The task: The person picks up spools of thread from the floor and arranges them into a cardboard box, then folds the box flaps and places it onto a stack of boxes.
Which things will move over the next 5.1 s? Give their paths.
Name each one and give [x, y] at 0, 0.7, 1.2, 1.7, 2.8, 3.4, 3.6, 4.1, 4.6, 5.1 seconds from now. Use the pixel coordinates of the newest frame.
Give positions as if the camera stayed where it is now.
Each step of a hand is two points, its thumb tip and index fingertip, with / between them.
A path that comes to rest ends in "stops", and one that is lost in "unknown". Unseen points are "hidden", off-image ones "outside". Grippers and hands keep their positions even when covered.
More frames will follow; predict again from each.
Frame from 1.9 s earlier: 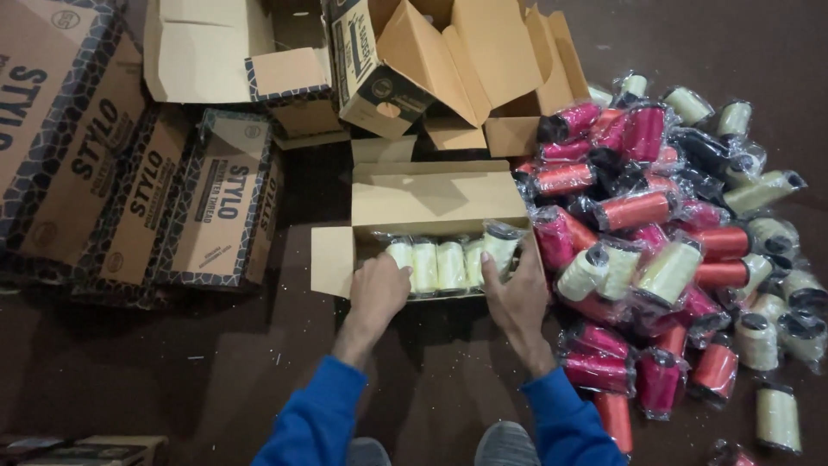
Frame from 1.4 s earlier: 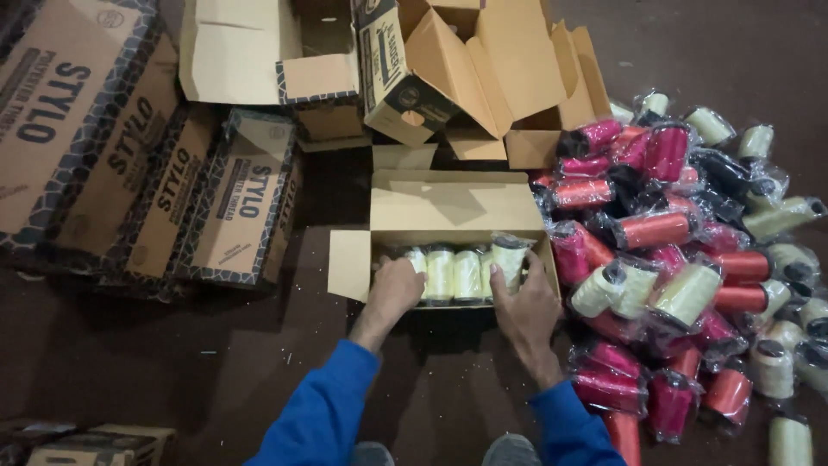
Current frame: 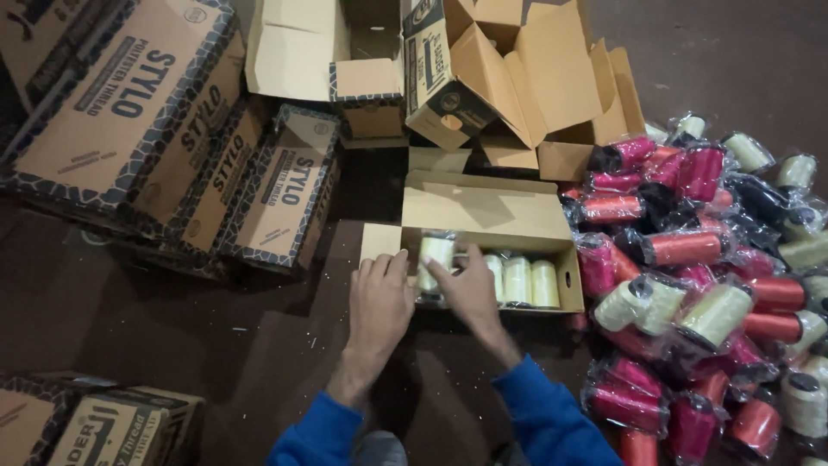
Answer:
wrapped cream thread spool: [436, 261] [415, 256] [412, 257] [410, 257] [416, 269] stops
wrapped cream thread spool: [715, 315] [715, 315] [715, 315] [715, 315] [715, 315] [715, 315] [715, 315] [715, 315] [729, 310] [556, 267]
left hand: [404, 284]/[406, 255] [433, 298]/[422, 273] [438, 319]/[424, 267] [427, 304]/[423, 296] [444, 293]/[426, 276] [442, 297]/[440, 282] [439, 300]/[439, 284] [511, 340]/[514, 301] [509, 343]/[520, 306] [530, 261]/[531, 265]
right hand: [427, 261]/[454, 250] [444, 277]/[425, 263] [455, 283]/[427, 268] [436, 299]/[435, 303] [442, 293]/[436, 295] [453, 298]/[451, 291] [485, 306]/[484, 294] [684, 322]/[740, 311] [698, 306]/[770, 296] [534, 280]/[569, 250]

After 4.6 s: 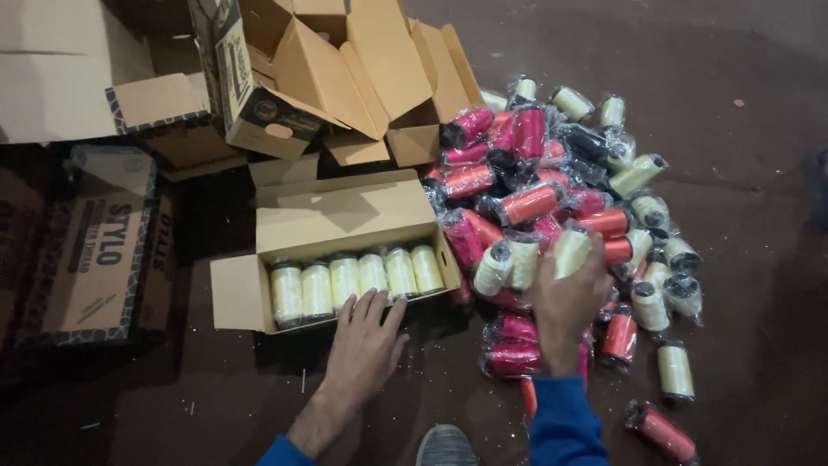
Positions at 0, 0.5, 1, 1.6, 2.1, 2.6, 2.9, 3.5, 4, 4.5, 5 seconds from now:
wrapped cream thread spool: [571, 252] [423, 253] [429, 259] [433, 257] stops
wrapped cream thread spool: [493, 269] [493, 269] [492, 267] [492, 267] [495, 269] [413, 256] [403, 267] stops
left hand: [402, 337]/[402, 299] [400, 253]/[407, 255] [424, 269]/[414, 257] [432, 265]/[419, 253] [411, 273]/[419, 256] [419, 265]/[404, 251] [409, 267]/[396, 276] [414, 267]/[398, 284] [415, 272]/[395, 264] [419, 274]/[387, 253] [404, 278]/[393, 255]
right hand: [548, 255]/[597, 231] [409, 270]/[433, 232] [489, 274]/[526, 252] [478, 273]/[509, 248] [474, 278]/[508, 254] [405, 250]/[425, 216] [441, 275]/[444, 259] [425, 280]/[426, 264] [432, 283]/[431, 256] [447, 285]/[440, 258] [434, 284]/[433, 256]

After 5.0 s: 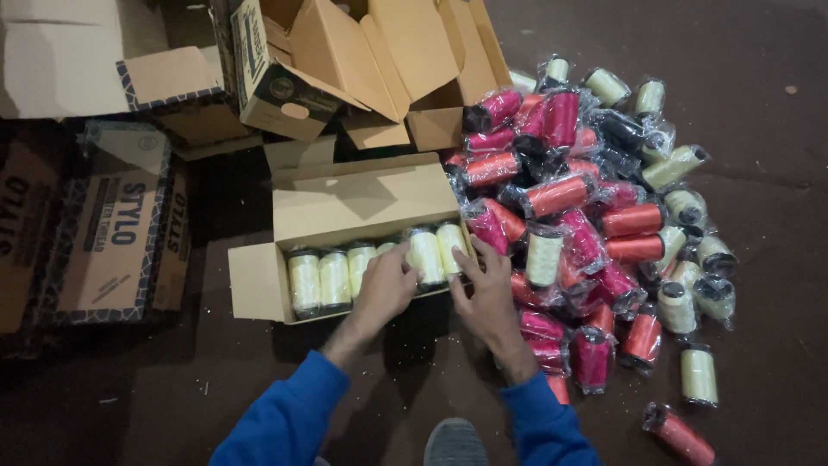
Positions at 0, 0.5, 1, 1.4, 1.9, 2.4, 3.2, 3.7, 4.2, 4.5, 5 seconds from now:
wrapped cream thread spool: [543, 258] [543, 258] [549, 251] [461, 257] [378, 260] [395, 261] [395, 258] stops
left hand: [421, 271]/[410, 246] [409, 271]/[395, 237] [395, 274]/[405, 261] [409, 268]/[401, 244] [384, 260]/[364, 258] [400, 264]/[382, 261] [389, 283]/[384, 260] [385, 301]/[390, 262] stops
right hand: [452, 277]/[452, 249] [493, 261]/[498, 252] [530, 251]/[575, 232] [459, 254]/[494, 229] [422, 266]/[417, 240] [423, 272]/[413, 245] [402, 291]/[395, 257] [408, 287]/[398, 253] [408, 285]/[398, 255] [407, 289]/[403, 260] [419, 316]/[412, 282]

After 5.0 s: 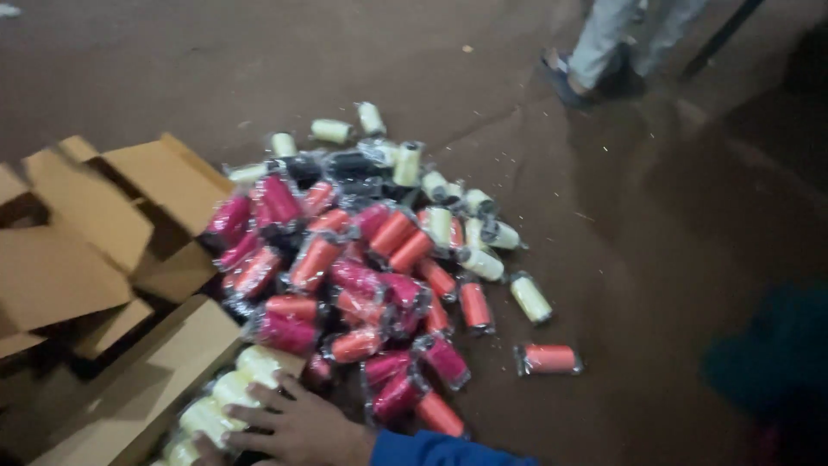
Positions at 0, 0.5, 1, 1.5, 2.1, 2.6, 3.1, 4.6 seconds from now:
wrapped cream thread spool: [530, 299] [530, 299] [530, 299] [526, 288] [497, 264] [499, 249] [500, 257] [470, 231]
wrapped cream thread spool: [481, 264] [481, 264] [481, 264] [483, 264] [466, 219] [452, 211] [460, 262] [359, 285]
wrapped cream thread spool: [439, 228] [439, 228] [439, 228] [439, 228] [439, 228] [439, 228] [439, 228] [375, 259]
wrapped cream thread spool: [501, 236] [501, 236] [501, 236] [501, 236] [501, 236] [501, 236] [467, 243] [448, 220]
right hand: outside/[230, 439] [339, 415]/[325, 413] [492, 300]/[493, 286] [505, 299]/[518, 275] [492, 281]/[497, 251] [495, 267]/[496, 238] [496, 268]/[489, 238] [448, 234]/[451, 232]

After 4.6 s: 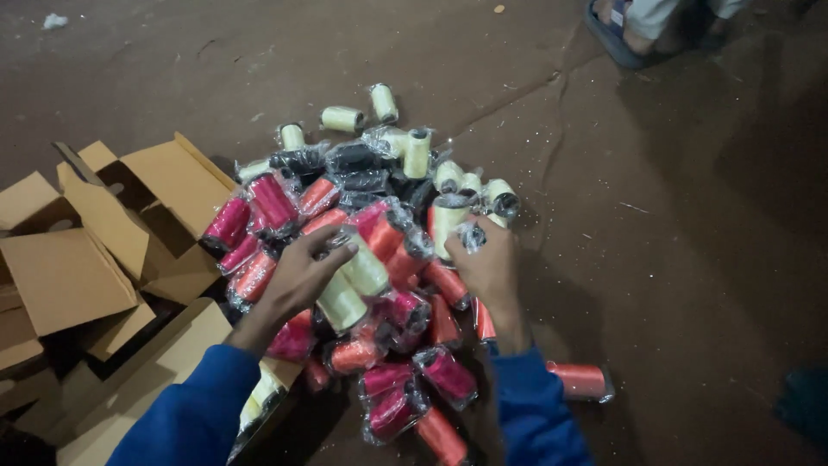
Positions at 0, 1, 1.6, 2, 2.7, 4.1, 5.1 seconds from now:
wrapped cream thread spool: [474, 238] [401, 308] [406, 318] stops
wrapped cream thread spool: [340, 303] [330, 346] [320, 336] stops
wrapped cream thread spool: [366, 269] [350, 298] [350, 302] [350, 302] [350, 302] hidden hidden
wrapped cream thread spool: [449, 225] [378, 285] [377, 287] [377, 287] [377, 287] hidden hidden
wrapped cream thread spool: [495, 224] [495, 224] [495, 224] [495, 224] [495, 224] [495, 224] [444, 310]
wrapped cream thread spool: [448, 177] [448, 177] [448, 177] [448, 177] [384, 237] hidden [371, 289]
wrapped cream thread spool: [470, 188] [470, 188] [470, 188] [470, 188] [412, 225] [404, 271] [389, 291]
wrapped cream thread spool: [501, 198] [501, 198] [501, 198] [501, 198] [501, 198] [501, 198] [470, 251]
left hand: [357, 248]/[353, 231] [342, 281]/[338, 249] [354, 251]/[348, 220] [354, 204]/[355, 188] [335, 219]/[342, 207] [403, 262]/[399, 256] [390, 288]/[381, 237]
right hand: [448, 242]/[456, 237] [390, 259]/[400, 245] [423, 245]/[434, 233] [439, 205]/[447, 164] [405, 263]/[397, 236] [458, 241]/[491, 208] [449, 291]/[486, 249]

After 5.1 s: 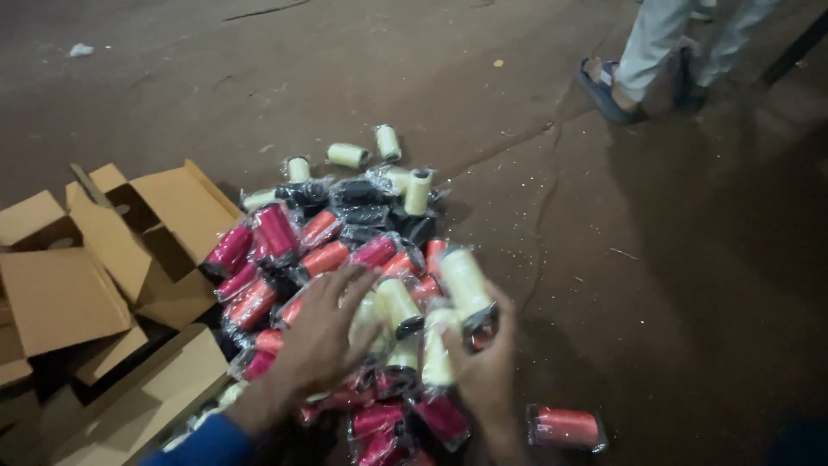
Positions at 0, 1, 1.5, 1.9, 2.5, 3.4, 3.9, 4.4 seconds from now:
wrapped cream thread spool: [367, 321] [332, 327] stops
wrapped cream thread spool: [467, 287] [403, 351] [405, 351] [379, 434] outside outside outside outside
left hand: [386, 321]/[380, 270] [363, 423]/[372, 385] [352, 417]/[354, 403] [339, 463]/[322, 408] outside outside outside outside
right hand: [446, 326]/[483, 286] [385, 373]/[416, 375] [390, 371]/[418, 372] [374, 442]/[406, 405] outside outside outside [252, 438]/[244, 421]

